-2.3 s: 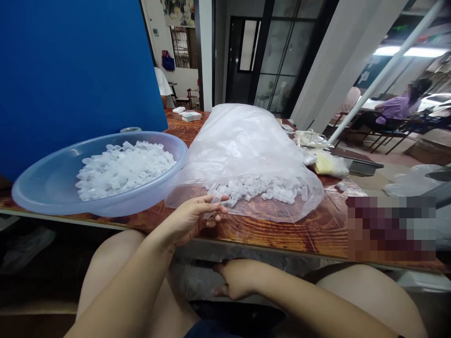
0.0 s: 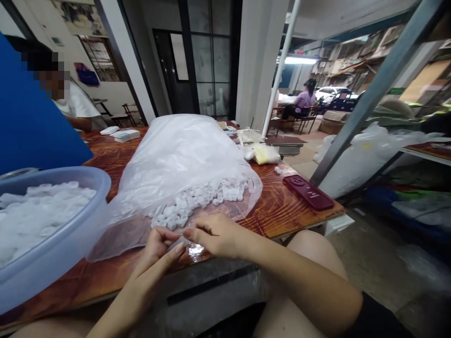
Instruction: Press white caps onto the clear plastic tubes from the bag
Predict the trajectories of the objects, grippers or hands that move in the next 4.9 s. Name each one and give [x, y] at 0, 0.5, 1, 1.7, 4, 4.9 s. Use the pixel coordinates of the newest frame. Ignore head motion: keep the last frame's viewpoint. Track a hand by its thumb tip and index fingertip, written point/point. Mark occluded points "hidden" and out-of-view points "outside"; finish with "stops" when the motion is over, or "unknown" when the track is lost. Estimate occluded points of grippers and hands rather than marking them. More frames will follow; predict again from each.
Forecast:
clear plastic tube: [178, 243] [179, 243] [181, 233] [183, 235] hidden hidden
left hand: [186, 242]/[173, 240] [181, 244]/[174, 241] [170, 236]/[174, 247] [174, 248]/[166, 264] [157, 238]/[160, 238] unknown
right hand: [184, 238]/[196, 240] [187, 238]/[189, 237] [190, 231]/[187, 229] [192, 220]/[194, 223] [184, 232]/[178, 230] [182, 233]/[181, 232]

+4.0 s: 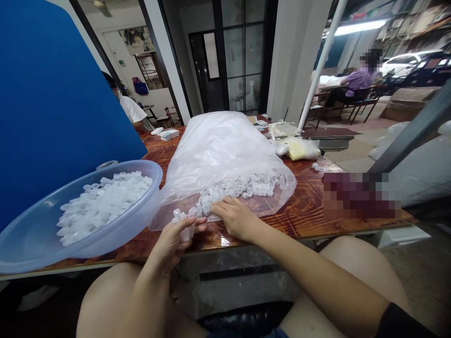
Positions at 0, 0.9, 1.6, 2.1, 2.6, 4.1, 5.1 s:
bunch of clear plastic tubes: [185, 225] hidden [183, 225] [188, 227] [191, 227] [191, 231] [194, 237]
clear plastic tube: hidden hidden [200, 218] [204, 217] [208, 215] [204, 219] [211, 218]
right hand: [217, 217]/[212, 215] [215, 218]/[214, 217] [205, 226]/[210, 221] [210, 222]/[208, 219] [216, 220]/[210, 208] [224, 224]/[209, 218] [219, 219]/[215, 214]

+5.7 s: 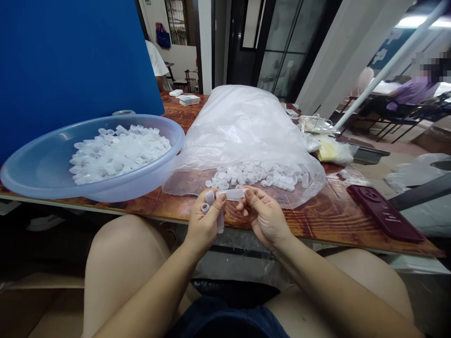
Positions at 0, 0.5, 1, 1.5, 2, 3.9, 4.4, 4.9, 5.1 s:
bunch of clear plastic tubes: [213, 208] [203, 199] [185, 185] [195, 191] [200, 191] [209, 203] [214, 207] [217, 212] [213, 202]
clear plastic tube: [231, 194] [276, 190] hidden hidden hidden hidden hidden hidden hidden
clear plastic tube: hidden hidden hidden [222, 190] [223, 191] [237, 203] [240, 209] [247, 208] [279, 202]
small white cap: hidden hidden hidden hidden [238, 192] [254, 203] [259, 210] [264, 201] [279, 190]
left hand: [226, 195]/[223, 200] [206, 180]/[211, 186] [196, 183]/[203, 180] [222, 195]/[216, 186] [223, 195]/[218, 188] [223, 196]/[231, 205] [223, 200]/[227, 222] [236, 216]/[237, 226] [223, 199]/[221, 222]
right hand: [246, 190]/[243, 191] [277, 173]/[265, 183] [209, 277]/[210, 271] [246, 193]/[234, 188] [241, 197]/[237, 192] [248, 204]/[244, 203] [249, 215]/[245, 211] [254, 206]/[255, 204] [283, 184]/[266, 198]

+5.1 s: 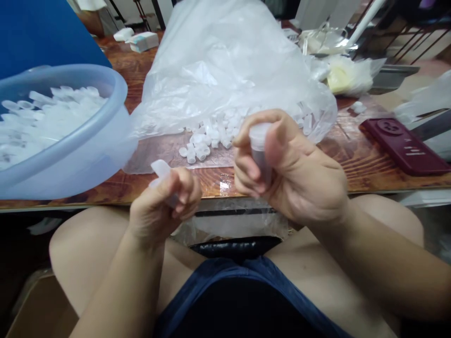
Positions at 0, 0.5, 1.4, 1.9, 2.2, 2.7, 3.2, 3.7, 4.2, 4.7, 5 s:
bunch of clear plastic tubes: [163, 178] [152, 178] [169, 184] [174, 179] [159, 173] [160, 174] [163, 175] [160, 181] [161, 184] [190, 205] [148, 200]
clear plastic tube: hidden hidden hidden hidden [190, 178] [197, 172] [204, 172] [203, 171] [201, 173] [214, 177] [247, 176]
left hand: [179, 171]/[187, 202] [153, 153]/[176, 177] [172, 156]/[191, 175] [171, 155]/[199, 159] [183, 163]/[187, 161] [192, 161]/[189, 169] [194, 164]/[193, 171] [201, 171]/[189, 171] [184, 164]/[197, 187] [211, 195]/[209, 206] [194, 200]/[186, 220]
right hand: [266, 119]/[239, 155] [211, 239]/[221, 245] [242, 157]/[241, 159] [254, 142]/[251, 139] [244, 148]/[243, 142] [215, 178]/[201, 176] [215, 176]/[206, 143] [209, 175]/[209, 172] [218, 182]/[202, 168] [221, 147]/[221, 163] [255, 120]/[235, 165]

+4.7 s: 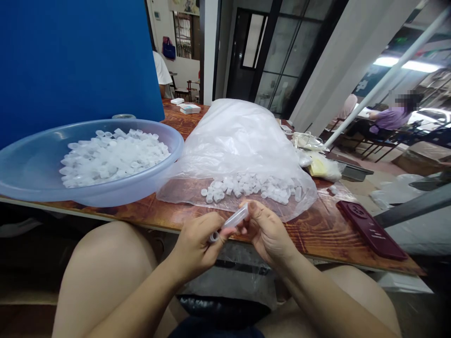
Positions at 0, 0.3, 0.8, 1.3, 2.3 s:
bunch of clear plastic tubes: [214, 237] [194, 225] [189, 203] [192, 202] [226, 209]
clear plastic tube: [236, 219] [266, 224] hidden hidden hidden
left hand: [231, 232]/[227, 241] [227, 232]/[212, 247] [194, 199]/[195, 197] [199, 193]/[205, 191] [228, 208]/[224, 207]
right hand: [248, 202]/[241, 210] [275, 198]/[257, 215] unknown

